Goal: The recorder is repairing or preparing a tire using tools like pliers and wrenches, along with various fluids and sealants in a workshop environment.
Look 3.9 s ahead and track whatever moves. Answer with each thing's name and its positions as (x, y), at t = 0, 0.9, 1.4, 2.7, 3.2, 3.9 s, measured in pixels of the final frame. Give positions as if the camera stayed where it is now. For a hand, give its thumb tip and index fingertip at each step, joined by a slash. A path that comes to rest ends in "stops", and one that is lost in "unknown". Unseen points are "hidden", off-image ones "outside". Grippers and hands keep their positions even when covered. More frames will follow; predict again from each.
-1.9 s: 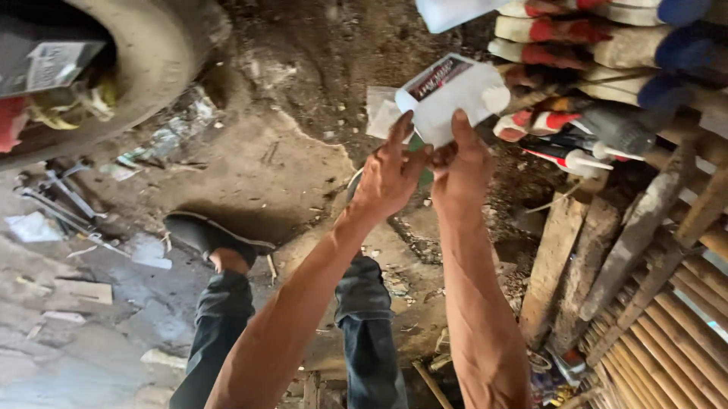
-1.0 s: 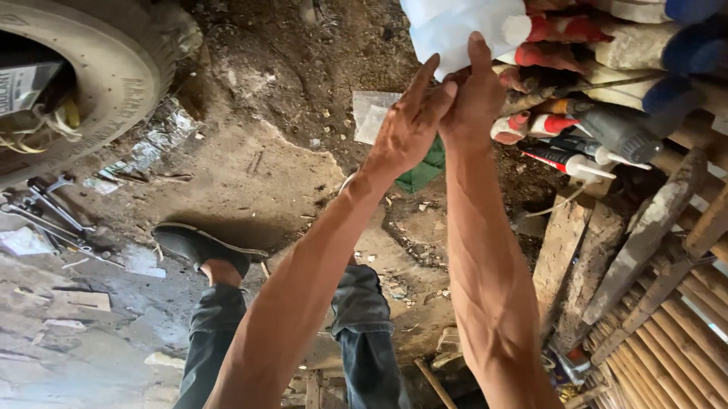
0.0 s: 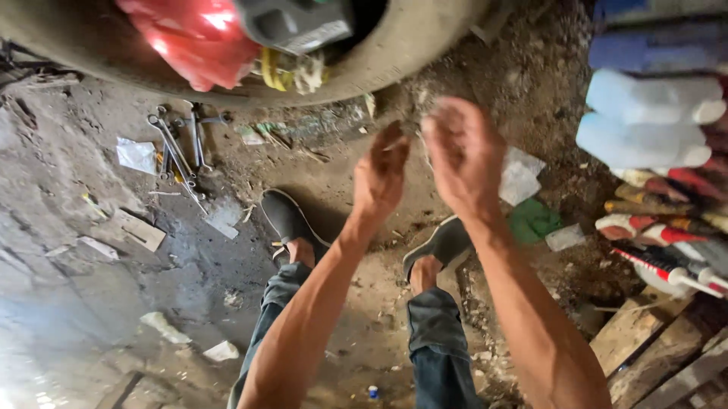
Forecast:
cream flat plastic bottle: hidden hidden hidden (159, 33) outside hidden
left hand: (405, 144)/(405, 121) (129, 23)/outside outside/(69, 1) (146, 169)/(63, 134) unknown
right hand: (434, 118)/(444, 102) outside outside (219, 89)/outside outside unknown

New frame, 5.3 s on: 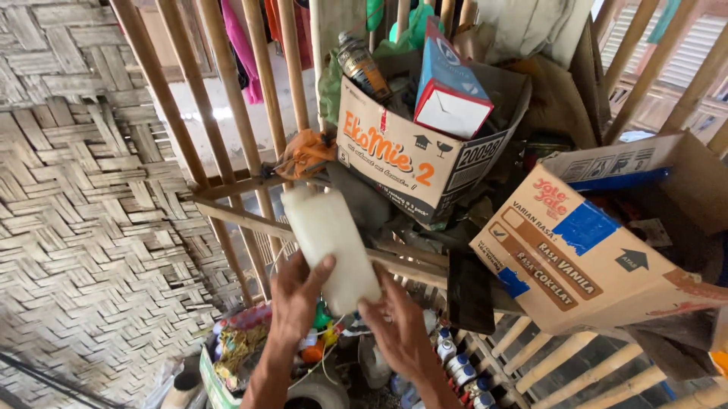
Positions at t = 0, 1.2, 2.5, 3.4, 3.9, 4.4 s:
cream flat plastic bottle: (331, 248) (378, 54) hidden hidden hidden hidden
left hand: (328, 259)/(323, 252) (256, 325)/(253, 305) outside outside outside outside
right hand: (362, 301)/(372, 261) (376, 83)/(397, 53) (344, 366)/(345, 359) outside/(333, 401) outside outside

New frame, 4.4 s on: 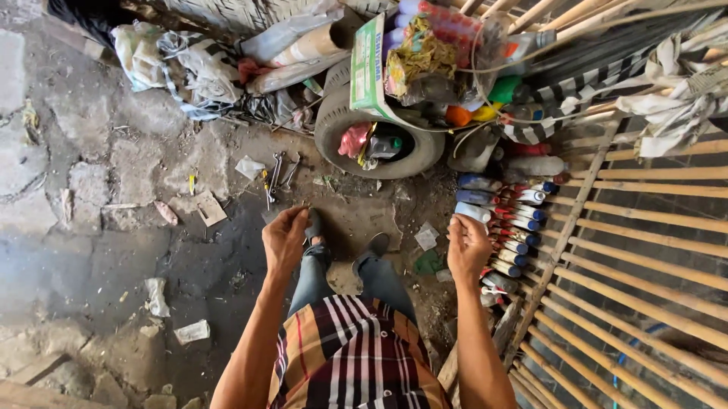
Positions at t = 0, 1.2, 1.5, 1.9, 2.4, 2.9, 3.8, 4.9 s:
left hand: (303, 213)/(305, 208) (277, 248)/(277, 242) (287, 215)/(286, 209) (329, 194)/(325, 188) (345, 170)/(336, 162) (351, 155)/(341, 143) (345, 152)/(345, 153) (352, 144)/(352, 141)
right hand: (454, 221)/(456, 215) (437, 209)/(436, 205) (402, 187)/(403, 185) (370, 158)/(374, 155) (348, 136)/(368, 122) (366, 141)/(370, 129) (357, 130)/(362, 134) (364, 155)/(367, 154)

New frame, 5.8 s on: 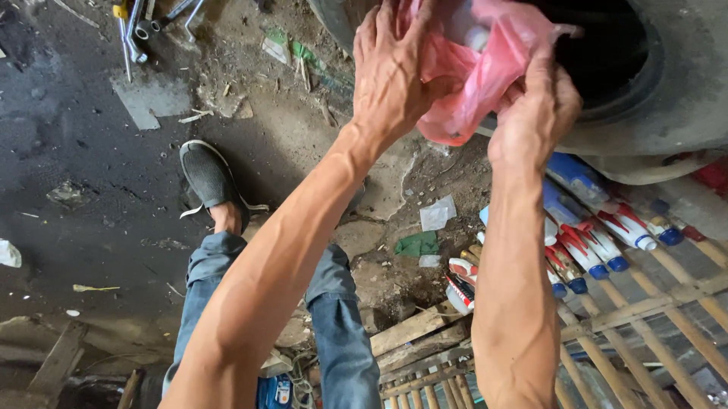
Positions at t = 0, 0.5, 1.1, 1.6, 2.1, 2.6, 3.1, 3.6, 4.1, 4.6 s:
pink plastic bag: (478, 70) (485, 64) (452, 52) (463, 67) (398, 52) (426, 70) stops
squeeze bottle with blue and yellow label: (466, 28) (454, 18) (433, 18) (413, 18) (273, 95) (262, 218) outside outside outside outside
left hand: (456, 86)/outside (457, 88)/outside (426, 0)/outside (369, 8)/outside (158, 161)/(198, 141) (218, 285)/(209, 249) unknown
right hand: (545, 46)/(522, 46) (544, 40)/(527, 20) (506, 36)/(498, 16) (546, 92)/(528, 89) (397, 129)/(423, 112) (374, 207)/(504, 176) outside outside outside unknown

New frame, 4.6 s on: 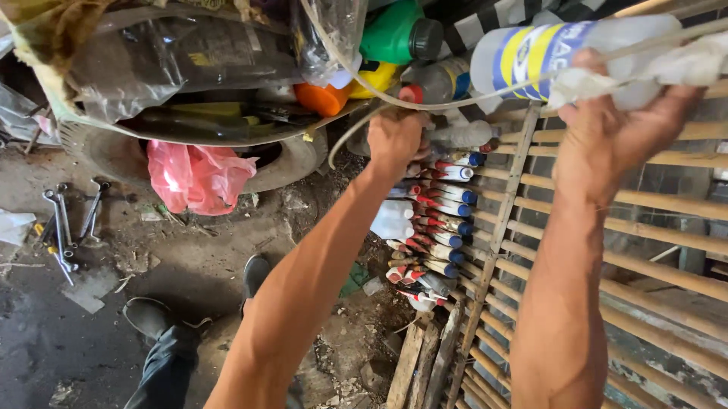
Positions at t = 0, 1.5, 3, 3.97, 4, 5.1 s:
translucent hose: (427, 106) (454, 100) (414, 63) (414, 63) (414, 63) hidden
black and white striped cloth: (483, 28) (496, 68) (531, 86) stops
left hand: (423, 109)/(420, 115) (413, 173)/(412, 164) (331, 114)/(313, 104) (308, 128)/(297, 96) (306, 129)/(295, 95) (165, 226)/(133, 209)
right hand: (580, 88)/(670, 51) (483, 89)/(497, 81) (430, 38)/(455, 32) outside outside (227, 188)/(272, 163)

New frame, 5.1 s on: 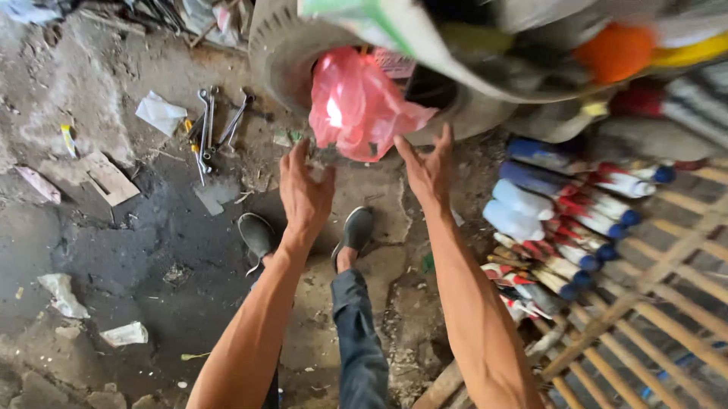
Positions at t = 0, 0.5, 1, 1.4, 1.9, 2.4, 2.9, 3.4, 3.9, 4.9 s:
pink plastic bag: (362, 105) (351, 107) (318, 172) (316, 176) (316, 190) (316, 192) (318, 188) (324, 176) (341, 157) (359, 157)
dirty rag with yellow strap: hidden hidden (361, 106) (361, 106) (361, 106) (361, 106) (354, 100) (399, 73) (328, 102) (328, 102)
left hand: (329, 166)/(306, 138) (334, 133)/(323, 115) (303, 186)/(299, 182) (301, 177)/(306, 174) (301, 188)/(306, 186) (299, 191)/(303, 192) (305, 188)/(308, 184) (312, 176)/(313, 173) (330, 163)/(332, 154) (357, 185)/(357, 176)
right hand: (398, 139)/(449, 122) (347, 118)/(389, 98) (337, 193)/(330, 190) (344, 152)/(348, 145) (387, 127)/(401, 106) (379, 147)/(385, 150) (359, 109)/(367, 114) (413, 73)/(409, 78) (362, 129)/(385, 109) (362, 167)/(364, 150)

